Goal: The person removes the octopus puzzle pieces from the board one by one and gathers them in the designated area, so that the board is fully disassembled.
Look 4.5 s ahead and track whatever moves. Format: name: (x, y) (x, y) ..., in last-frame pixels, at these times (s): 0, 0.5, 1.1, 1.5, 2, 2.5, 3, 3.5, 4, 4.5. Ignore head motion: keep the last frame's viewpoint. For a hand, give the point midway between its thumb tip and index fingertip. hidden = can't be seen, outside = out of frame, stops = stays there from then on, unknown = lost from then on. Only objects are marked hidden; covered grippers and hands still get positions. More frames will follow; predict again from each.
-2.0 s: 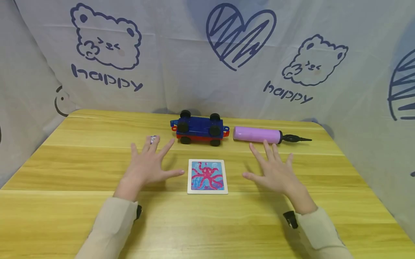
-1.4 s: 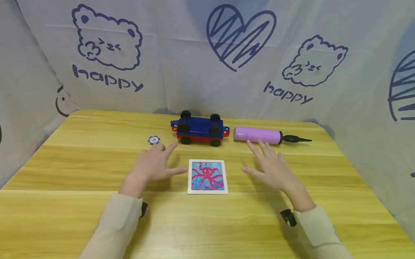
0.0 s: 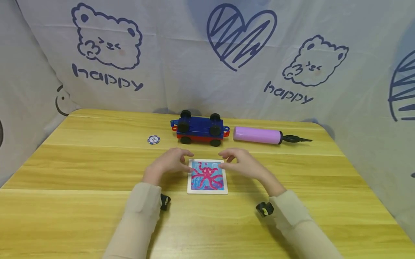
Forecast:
blue and pink octopus puzzle piece: (196, 165) (196, 165) (196, 165) (196, 165) (196, 165) (196, 165) (195, 165) (196, 163) (199, 161) (214, 156)
right hand: (217, 159) (206, 160) (199, 165) (198, 166) (197, 167) (198, 166) (197, 165) (197, 161) (201, 157) (215, 154)

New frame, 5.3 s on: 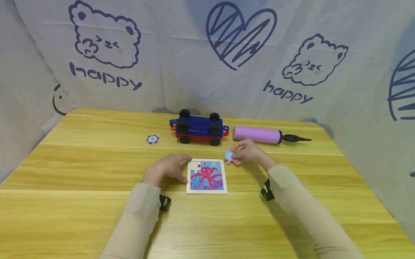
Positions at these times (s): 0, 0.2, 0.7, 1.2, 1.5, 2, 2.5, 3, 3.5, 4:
right hand: (229, 153) (229, 154) (228, 153) (226, 151) (220, 152) (208, 155) (201, 163) stops

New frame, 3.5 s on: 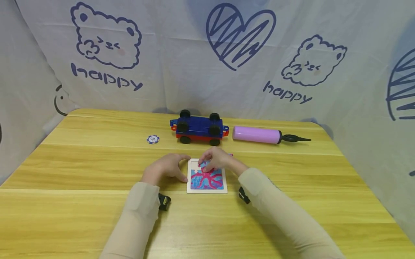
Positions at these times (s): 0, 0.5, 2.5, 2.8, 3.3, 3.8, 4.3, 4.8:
blue and pink octopus puzzle piece: (204, 165) (205, 164) (220, 160) (228, 158) (239, 155) (242, 157) stops
right hand: (200, 166) (201, 164) (218, 155) (225, 153) (236, 150) (241, 152) (240, 153) (236, 151)

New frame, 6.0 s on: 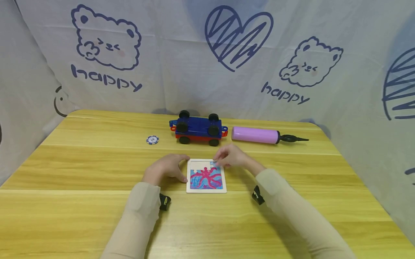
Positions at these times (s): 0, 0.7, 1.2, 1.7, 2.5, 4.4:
blue and pink octopus puzzle piece: (214, 165) (214, 165) (215, 165) (216, 164) (215, 163) (245, 155)
right hand: (213, 161) (212, 166) (211, 167) (211, 167) (212, 163) (242, 153)

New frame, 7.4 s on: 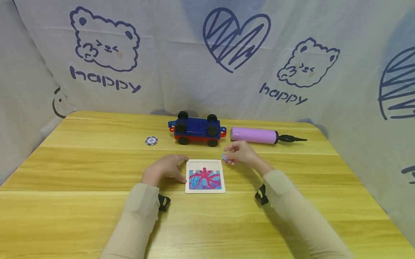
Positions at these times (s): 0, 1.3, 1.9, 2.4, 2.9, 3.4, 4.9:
right hand: (222, 152) (198, 170) (197, 173) (197, 173) (198, 171) (198, 170) (195, 168)

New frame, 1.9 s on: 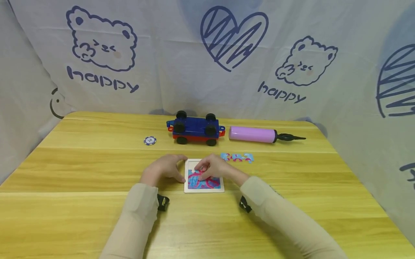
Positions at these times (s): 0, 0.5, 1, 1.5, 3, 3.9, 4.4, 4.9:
blue and pink octopus puzzle piece: (193, 174) (193, 174) (193, 174) (194, 173) (193, 173) (208, 165) (221, 165) (226, 165)
right hand: (196, 172) (196, 173) (197, 171) (197, 169) (193, 167) (209, 160) (221, 160) (228, 160)

